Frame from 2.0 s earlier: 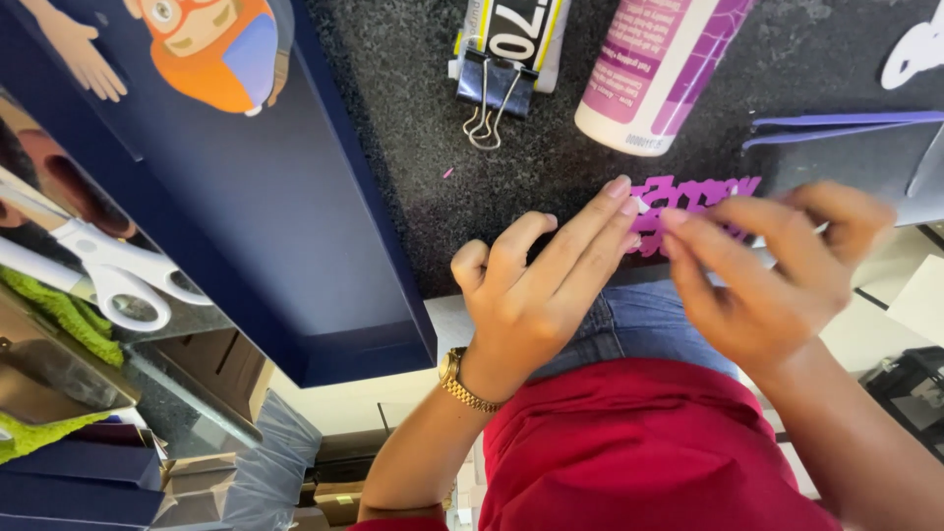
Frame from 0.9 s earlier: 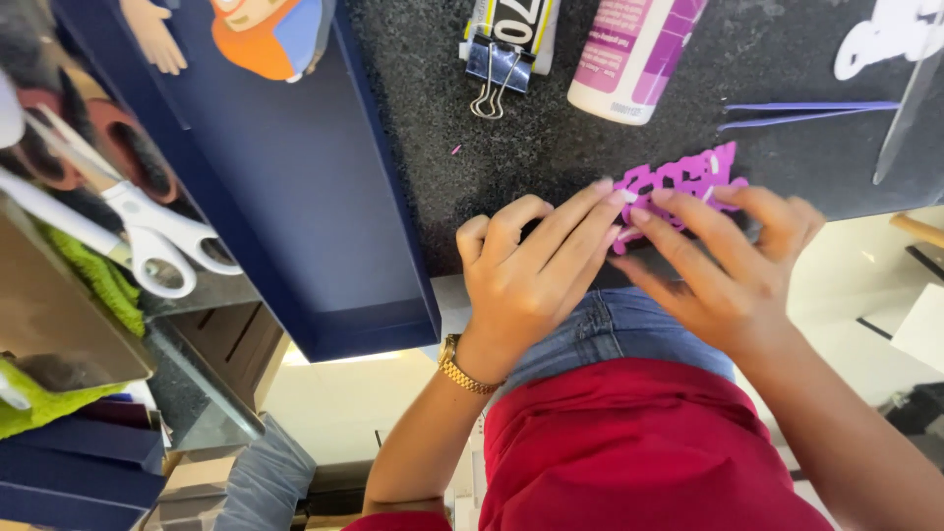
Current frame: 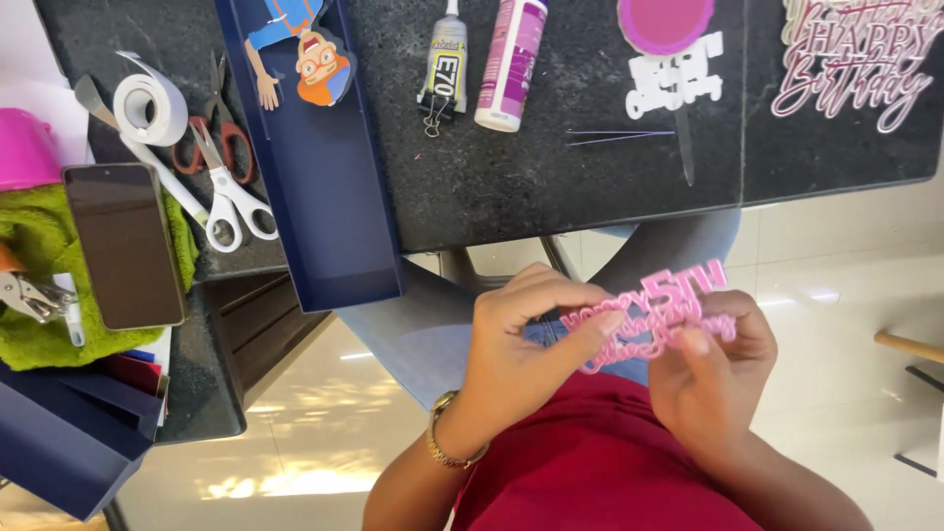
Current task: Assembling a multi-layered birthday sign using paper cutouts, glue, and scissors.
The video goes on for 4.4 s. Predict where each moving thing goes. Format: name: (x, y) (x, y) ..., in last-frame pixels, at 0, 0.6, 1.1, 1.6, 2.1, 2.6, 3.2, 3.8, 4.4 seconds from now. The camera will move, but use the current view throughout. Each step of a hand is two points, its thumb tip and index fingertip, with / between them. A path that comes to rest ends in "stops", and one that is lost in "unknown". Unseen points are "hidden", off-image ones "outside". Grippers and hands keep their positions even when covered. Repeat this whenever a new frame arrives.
pink birthday lettering cutout: (646, 316) (664, 372) (641, 311) (678, 193) (701, 74) (680, 73) stops
left hand: (617, 316)/(610, 311) (638, 372)/(640, 359) (631, 307)/(626, 299) (670, 170)/(668, 154) (689, 115)/(654, 27) (652, 103)/(642, 33) (647, 91)/(635, 33) (649, 90)/(637, 41) (647, 91)/(639, 43)
right hand: (679, 329)/(693, 321) (712, 361)/(692, 364) (669, 314)/(672, 301) (681, 227)/(701, 163) (711, 120)/(733, 61) (695, 109)/(706, 52) (690, 104)/(705, 57) (690, 100)/(701, 49) (688, 96)/(697, 53)

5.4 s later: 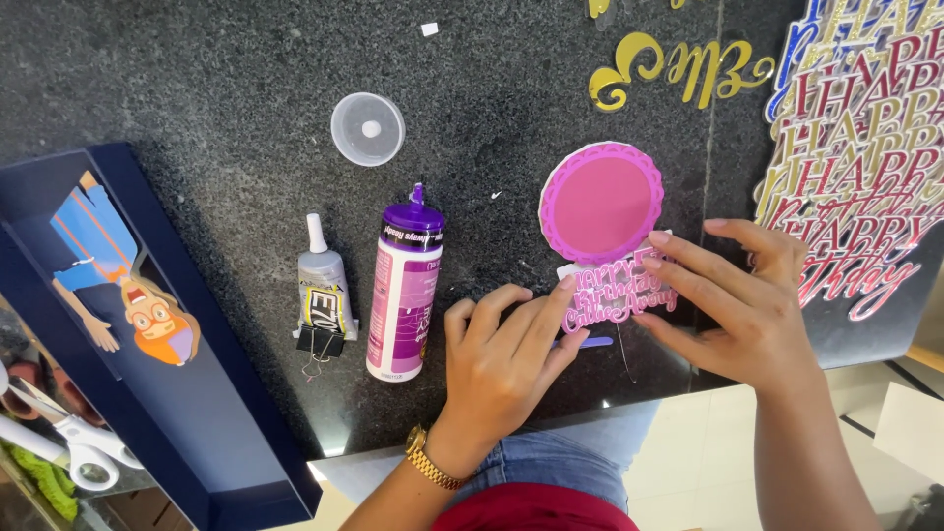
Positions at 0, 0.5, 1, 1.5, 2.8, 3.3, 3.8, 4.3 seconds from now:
pink birthday lettering cutout: (617, 292) (649, 434) outside outside outside outside outside outside
left hand: (582, 321)/(572, 283) (591, 467)/(569, 447) outside outside outside outside outside outside
right hand: (634, 304)/(649, 264) (660, 435)/(714, 414) outside outside outside outside outside outside

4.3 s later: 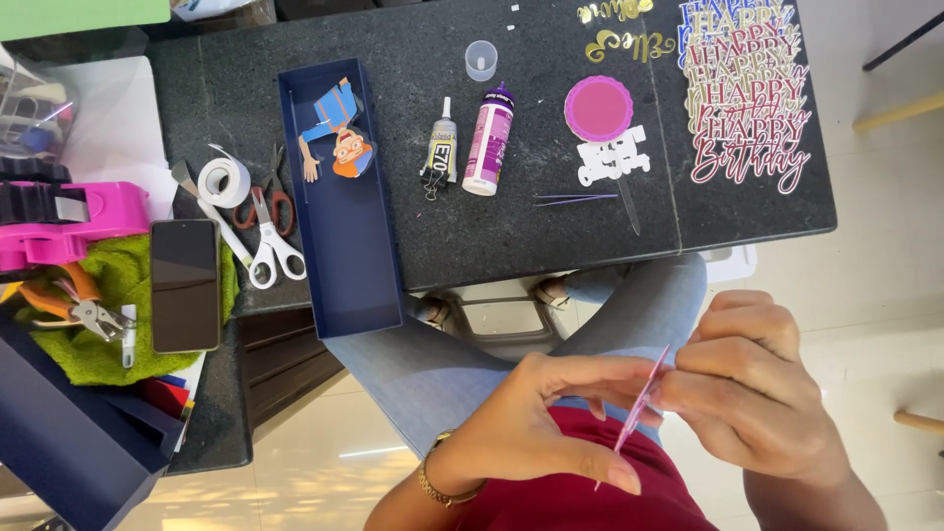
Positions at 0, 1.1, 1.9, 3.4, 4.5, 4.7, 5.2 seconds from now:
pink birthday lettering cutout: (639, 407) (600, 397) (571, 352) (570, 265) (644, 246) (649, 198) (617, 166)
left hand: (631, 494)/(663, 369) (601, 478)/(625, 337) (560, 396)/(599, 301) (563, 285)/(568, 231) (579, 232)/(570, 200) (590, 203)/(570, 169) (598, 163)/(584, 130)
right hand: (670, 393)/(657, 387) (636, 403)/(640, 386) (658, 435)/(649, 434) (627, 359)/(680, 365) (679, 233)/(676, 238) (676, 200)/(673, 194) (648, 181)/(649, 182)

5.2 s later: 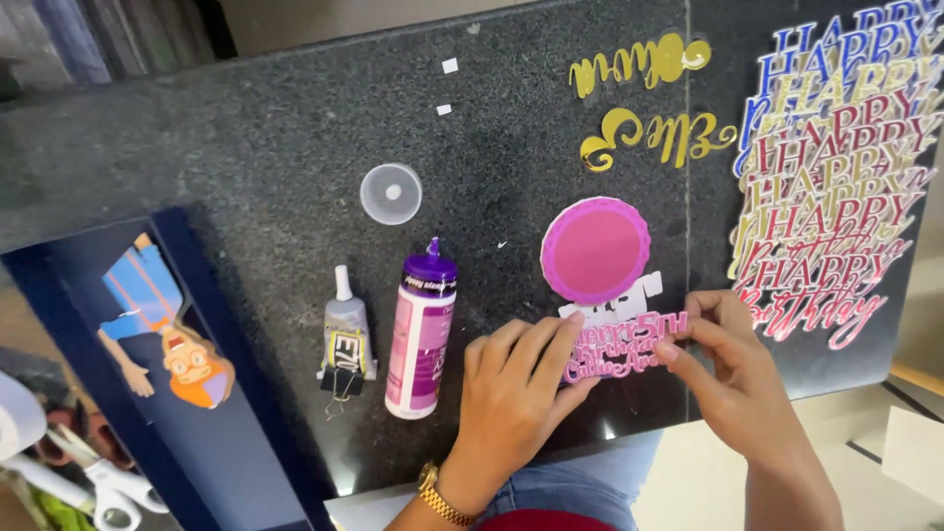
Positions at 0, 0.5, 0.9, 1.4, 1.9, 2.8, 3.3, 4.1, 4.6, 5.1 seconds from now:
pink birthday lettering cutout: (622, 345) (615, 325) (618, 317) stops
left hand: (596, 370)/(577, 320) (597, 342)/(570, 307) (602, 340)/(570, 305) (606, 343)/(573, 303) (605, 345)/(574, 304) (603, 342)/(571, 306) (604, 345)/(569, 306) (603, 342)/(571, 305) (601, 350)/(600, 321) (603, 342)/(572, 305)
right hand: (664, 349)/(664, 342) (656, 339)/(684, 304) (650, 339)/(663, 313) (657, 325)/(662, 318) (661, 325)/(657, 325) stops

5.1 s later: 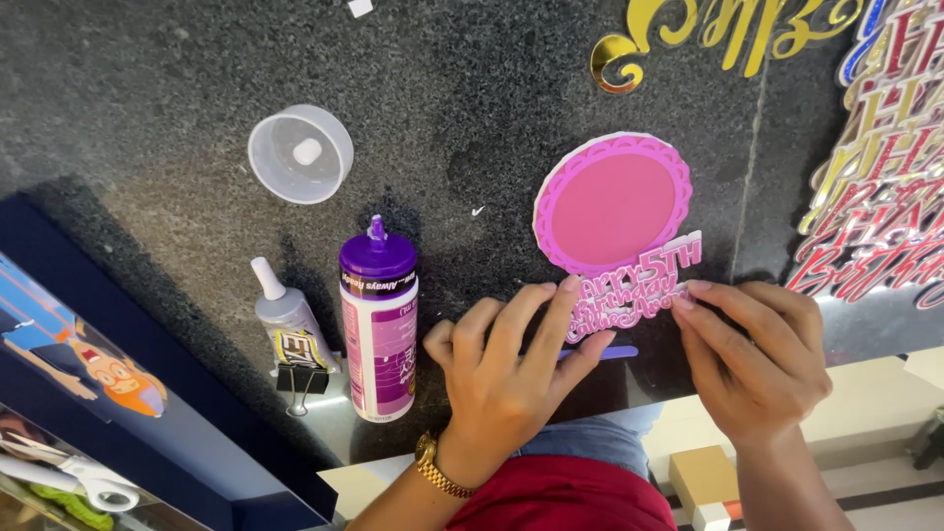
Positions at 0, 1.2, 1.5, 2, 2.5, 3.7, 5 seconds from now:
left hand: (610, 331)/(571, 285) (611, 324)/(573, 284) (610, 325)/(571, 284) (610, 323)/(573, 283) (611, 324)/(574, 282) (635, 373)/(593, 312) (623, 349)/(595, 295)
right hand: (684, 298)/(679, 305) (684, 300)/(683, 301) (682, 298)/(682, 302) (686, 298)/(681, 299) (685, 298)/(679, 298) (656, 321)/(662, 272) (664, 319)/(664, 281)

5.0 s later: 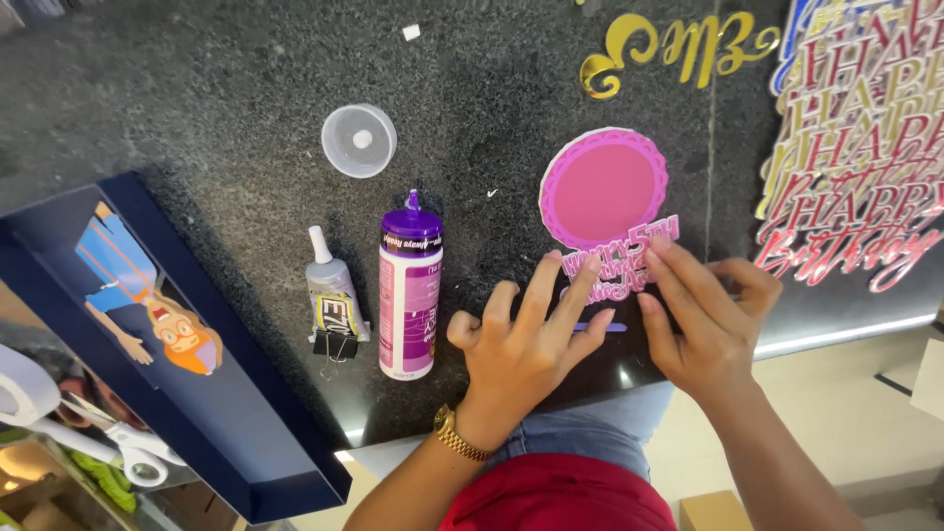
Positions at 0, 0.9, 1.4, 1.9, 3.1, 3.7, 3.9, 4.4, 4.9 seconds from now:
pink birthday lettering cutout: (619, 263) (618, 277) (621, 301) (613, 319) (598, 331) outside (563, 521) outside outside
round pink topper with white backing and clear stick: (603, 190) (603, 190) (603, 190) (603, 190) (585, 224) (598, 370) (569, 338) (573, 445) (579, 424)
left hand: (615, 310)/(590, 262) (594, 353)/(591, 310) (596, 358)/(594, 303) (564, 369)/(567, 361) (559, 510)/(579, 510) outside outside outside outside
right hand: (649, 285)/(648, 254) (623, 345)/(623, 301) (622, 319)/(645, 268) (670, 387)/(674, 354) (611, 393)/(603, 401) (581, 468)/(568, 461) outside/(623, 491) outside outside

